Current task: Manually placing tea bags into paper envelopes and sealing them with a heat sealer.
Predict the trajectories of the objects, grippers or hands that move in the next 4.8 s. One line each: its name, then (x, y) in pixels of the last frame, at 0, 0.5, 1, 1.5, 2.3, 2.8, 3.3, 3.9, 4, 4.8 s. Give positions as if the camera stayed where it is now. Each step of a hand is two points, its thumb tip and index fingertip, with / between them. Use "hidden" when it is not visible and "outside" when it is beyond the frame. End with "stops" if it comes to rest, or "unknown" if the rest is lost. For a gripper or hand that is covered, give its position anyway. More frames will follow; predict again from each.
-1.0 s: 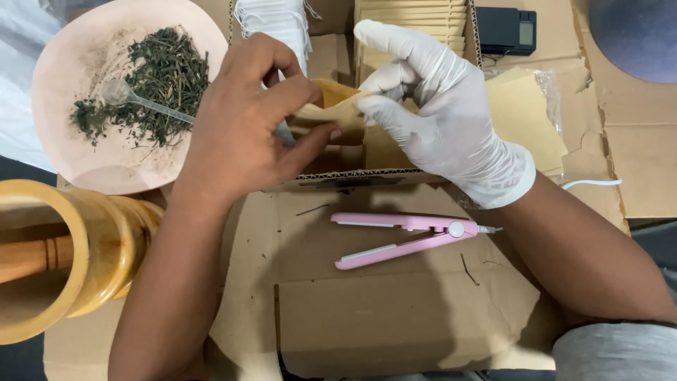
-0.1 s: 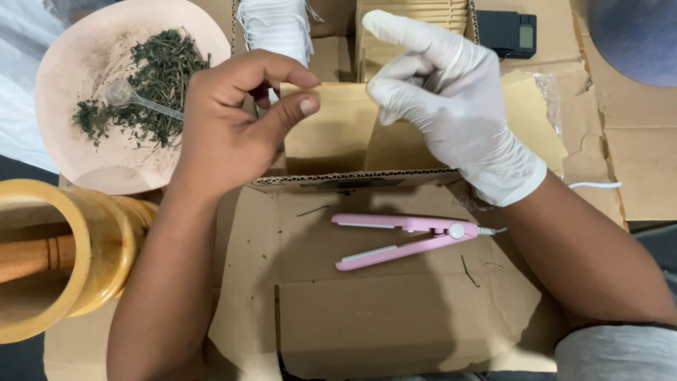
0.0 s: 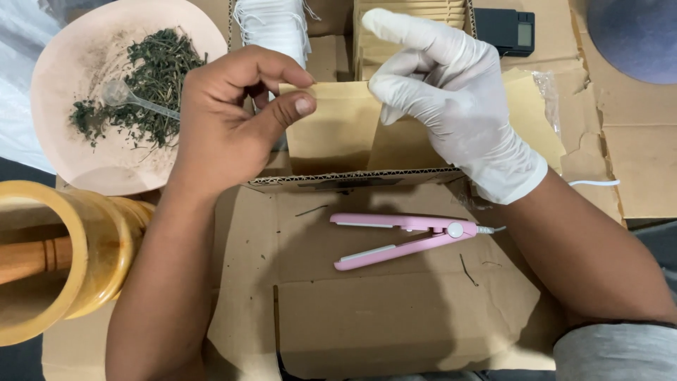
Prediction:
tan paper envelope: (330, 124) (329, 97) (316, 116) (314, 128) (306, 128) (301, 126) (304, 121) (291, 116) (317, 121) (307, 123)
pink heat sealer: (406, 235) (406, 235) (406, 235) (413, 239) (361, 89) (362, 89) (364, 91) (365, 96) (365, 96) (361, 89)
left hand: (311, 94)/(305, 83) (308, 93)/(303, 67) (293, 95)/(284, 95) (293, 101)/(299, 93) (292, 104)/(254, 63) (276, 109)/(254, 78) (276, 110)/(262, 76) (314, 122)/(307, 77) (310, 116)/(308, 76) (296, 102)/(298, 83)
right hand: (376, 86)/(373, 21) (366, 85)/(368, 65) (371, 164)/(371, 142) (387, 263)/(389, 227) (334, 111)/(328, 50) (330, 110)/(323, 53) (334, 108)/(338, 55) (331, 109)/(342, 67) (332, 111)/(343, 71) (333, 102)/(359, 46)

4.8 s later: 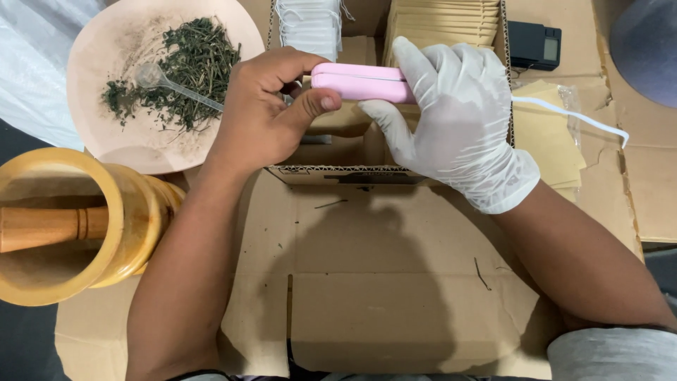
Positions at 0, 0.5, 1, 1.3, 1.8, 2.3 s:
left hand: (340, 93)/(340, 76) (346, 114)/(342, 70) (349, 123)/(346, 80) (351, 113)/(335, 91) (348, 102)/(330, 92) (350, 107)/(335, 108)
right hand: (370, 98)/(402, 46) (368, 107)/(414, 86) (362, 109)/(406, 85) (363, 106)/(411, 87) (368, 104)/(414, 83) (362, 109)/(409, 82)

